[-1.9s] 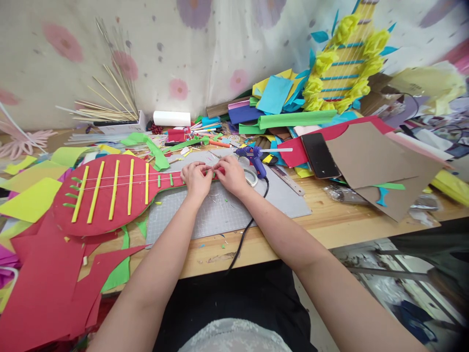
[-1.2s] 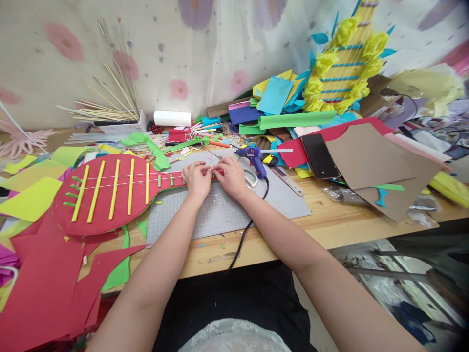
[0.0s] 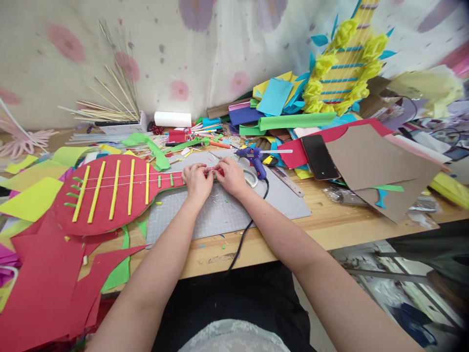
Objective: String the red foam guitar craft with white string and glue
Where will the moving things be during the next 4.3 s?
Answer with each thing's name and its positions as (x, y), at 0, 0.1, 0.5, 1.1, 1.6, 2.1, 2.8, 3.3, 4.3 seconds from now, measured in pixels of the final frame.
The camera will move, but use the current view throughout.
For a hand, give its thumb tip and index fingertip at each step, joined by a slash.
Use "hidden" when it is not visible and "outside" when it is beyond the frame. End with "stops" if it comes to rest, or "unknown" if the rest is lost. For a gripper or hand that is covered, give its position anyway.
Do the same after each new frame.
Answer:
left hand: (211, 172)/(212, 173) (211, 171)/(211, 174) (211, 171)/(211, 173) (211, 173)/(209, 170) (211, 173)/(212, 170) (212, 172)/(212, 170) (213, 172)/(215, 171) (209, 173)/(214, 171) (219, 177)/(216, 164)
right hand: (216, 171)/(214, 172) (215, 171)/(214, 172) (218, 170)/(215, 169) (217, 171)/(214, 172) (217, 170)/(214, 171) (224, 167)/(221, 165) (229, 167)/(231, 170) (234, 168)/(232, 167) (223, 169)/(220, 167)

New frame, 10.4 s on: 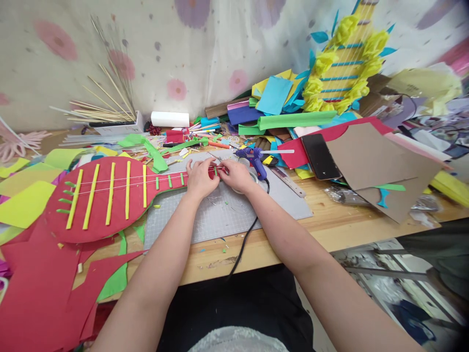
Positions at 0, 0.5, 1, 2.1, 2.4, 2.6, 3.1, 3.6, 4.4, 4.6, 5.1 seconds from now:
left hand: (215, 174)/(217, 161) (218, 175)/(216, 161) (213, 169)/(213, 164) (210, 171)/(209, 175) (217, 177)/(214, 166) (219, 175)/(217, 167) stops

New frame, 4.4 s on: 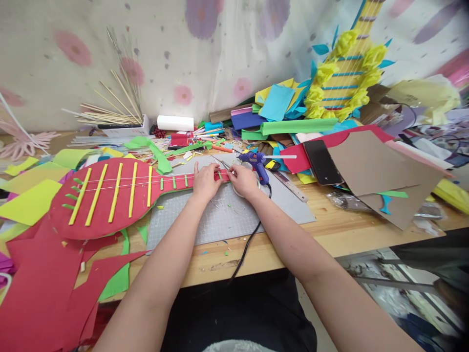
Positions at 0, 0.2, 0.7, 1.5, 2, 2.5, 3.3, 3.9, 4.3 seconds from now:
white string: (223, 171) (223, 171) (223, 171) (220, 171) (219, 172) (219, 171) (217, 171) stops
left hand: (223, 178)/(221, 167) (223, 177)/(221, 167) (223, 178)/(222, 168) (216, 174)/(213, 176) (214, 175)/(216, 177) (216, 173)/(214, 175) (211, 171)/(208, 168) (213, 179)/(214, 171) (216, 180)/(214, 168)
right hand: (229, 172)/(228, 173) (229, 172)/(227, 174) (229, 169)/(229, 173) (225, 170)/(230, 174) (227, 172)/(224, 176) (223, 171)/(224, 173) (223, 171)/(223, 172) (214, 177)/(212, 177) (219, 173)/(217, 175)

